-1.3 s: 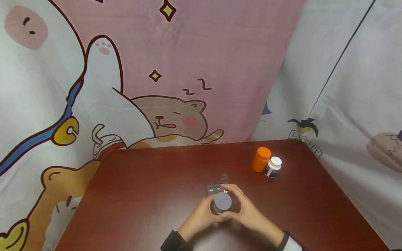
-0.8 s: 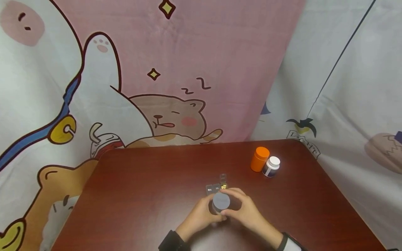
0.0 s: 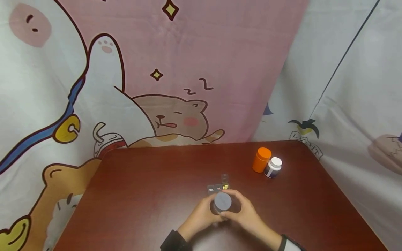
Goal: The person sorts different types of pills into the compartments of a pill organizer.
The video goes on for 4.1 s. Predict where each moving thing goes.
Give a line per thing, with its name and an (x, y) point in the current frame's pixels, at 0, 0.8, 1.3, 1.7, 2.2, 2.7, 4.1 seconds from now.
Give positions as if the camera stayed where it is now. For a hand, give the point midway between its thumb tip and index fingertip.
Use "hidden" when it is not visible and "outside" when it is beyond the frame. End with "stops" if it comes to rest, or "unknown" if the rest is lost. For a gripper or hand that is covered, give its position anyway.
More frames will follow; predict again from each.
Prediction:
clear pill bottle with white label: (222, 208) (221, 208) (221, 208) (221, 208) (221, 208) (221, 208) (241, 167)
gray bottle cap: (223, 201) (222, 201) (222, 201) (223, 201) (223, 202) (222, 201) (243, 157)
left hand: (226, 209) (226, 209) (226, 210) (226, 211) (225, 212) (226, 209) (210, 195)
right hand: (220, 205) (217, 210) (217, 205) (220, 206) (217, 206) (218, 205) (236, 167)

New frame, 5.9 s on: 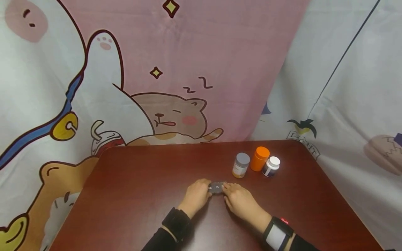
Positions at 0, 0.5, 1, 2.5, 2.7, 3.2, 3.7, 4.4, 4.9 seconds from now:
orange pill bottle: (259, 161) (259, 161) (259, 161) (259, 161) (259, 161) (259, 161) (259, 161) (257, 166) (255, 183)
orange bottle cap: (263, 152) (263, 152) (263, 152) (263, 152) (263, 152) (263, 152) (263, 152) (260, 157) (260, 175)
left hand: (210, 191) (211, 192) (210, 192) (211, 194) (210, 194) (210, 194) (211, 194) (211, 193) (206, 199)
right hand: (223, 194) (215, 190) (215, 189) (213, 176) (218, 179) (241, 178) (260, 155) (258, 159) (254, 176)

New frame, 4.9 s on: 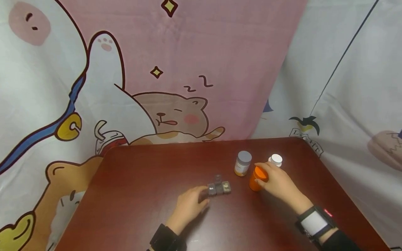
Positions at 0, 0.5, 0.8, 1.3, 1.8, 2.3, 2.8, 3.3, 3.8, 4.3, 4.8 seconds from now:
orange pill bottle: (256, 181) (237, 205) (223, 214) (216, 217) stops
orange bottle cap: (261, 173) (240, 197) (226, 206) (217, 209) stops
left hand: (208, 197) (217, 217) (220, 219) (223, 215) (222, 216) (222, 219) (222, 224) (222, 223) (221, 222) (219, 226) (221, 222)
right hand: (256, 174) (234, 199) (219, 210) (209, 214) (210, 212) (212, 213) (214, 215) (218, 212) (213, 213) (213, 213) (217, 211)

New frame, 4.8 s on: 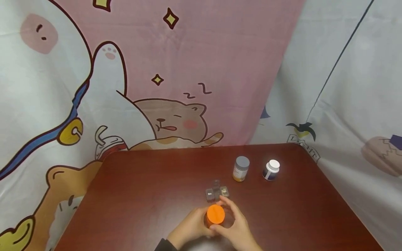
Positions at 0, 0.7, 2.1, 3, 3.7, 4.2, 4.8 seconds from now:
orange bottle cap: (216, 214) (216, 213) (216, 212) (216, 212) (216, 212) (218, 202) (241, 197)
right hand: (215, 214) (213, 214) (217, 211) (206, 218) (207, 220) (210, 208) (235, 198)

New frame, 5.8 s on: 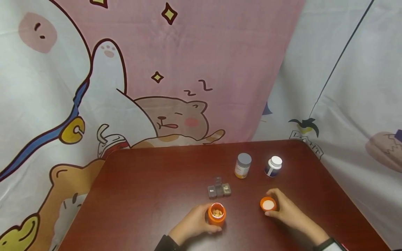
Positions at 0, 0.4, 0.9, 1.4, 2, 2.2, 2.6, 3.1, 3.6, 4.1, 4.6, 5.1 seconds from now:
orange pill bottle: (217, 215) (217, 216) (218, 215) (218, 215) (218, 213) (218, 213) (229, 196) (230, 186) stops
left hand: (221, 224) (221, 222) (213, 213) (206, 190) (215, 194) stops
right hand: (267, 207) (268, 210) (267, 212) (264, 207) (216, 213) (214, 215) (224, 200) (228, 186) stops

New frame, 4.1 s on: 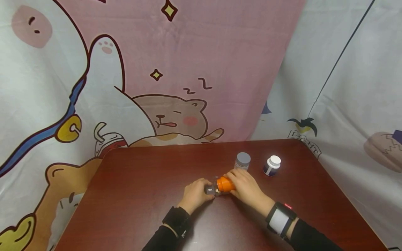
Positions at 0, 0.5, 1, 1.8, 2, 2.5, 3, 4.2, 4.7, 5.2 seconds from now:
orange pill bottle: (227, 184) (227, 184) (228, 185) (235, 187) (235, 196) (224, 225) stops
orange bottle cap: (270, 204) (270, 204) (270, 204) (270, 204) (270, 204) (270, 204) (270, 204) (267, 205) (267, 204) (261, 195)
left hand: (213, 193) (212, 193) (212, 193) (212, 193) (212, 193) (212, 193) (212, 193) (220, 230) (223, 235) (224, 237)
right hand: (227, 186) (227, 185) (228, 187) (233, 190) (232, 199) (221, 228) (219, 233) (262, 207) (262, 207) (255, 197)

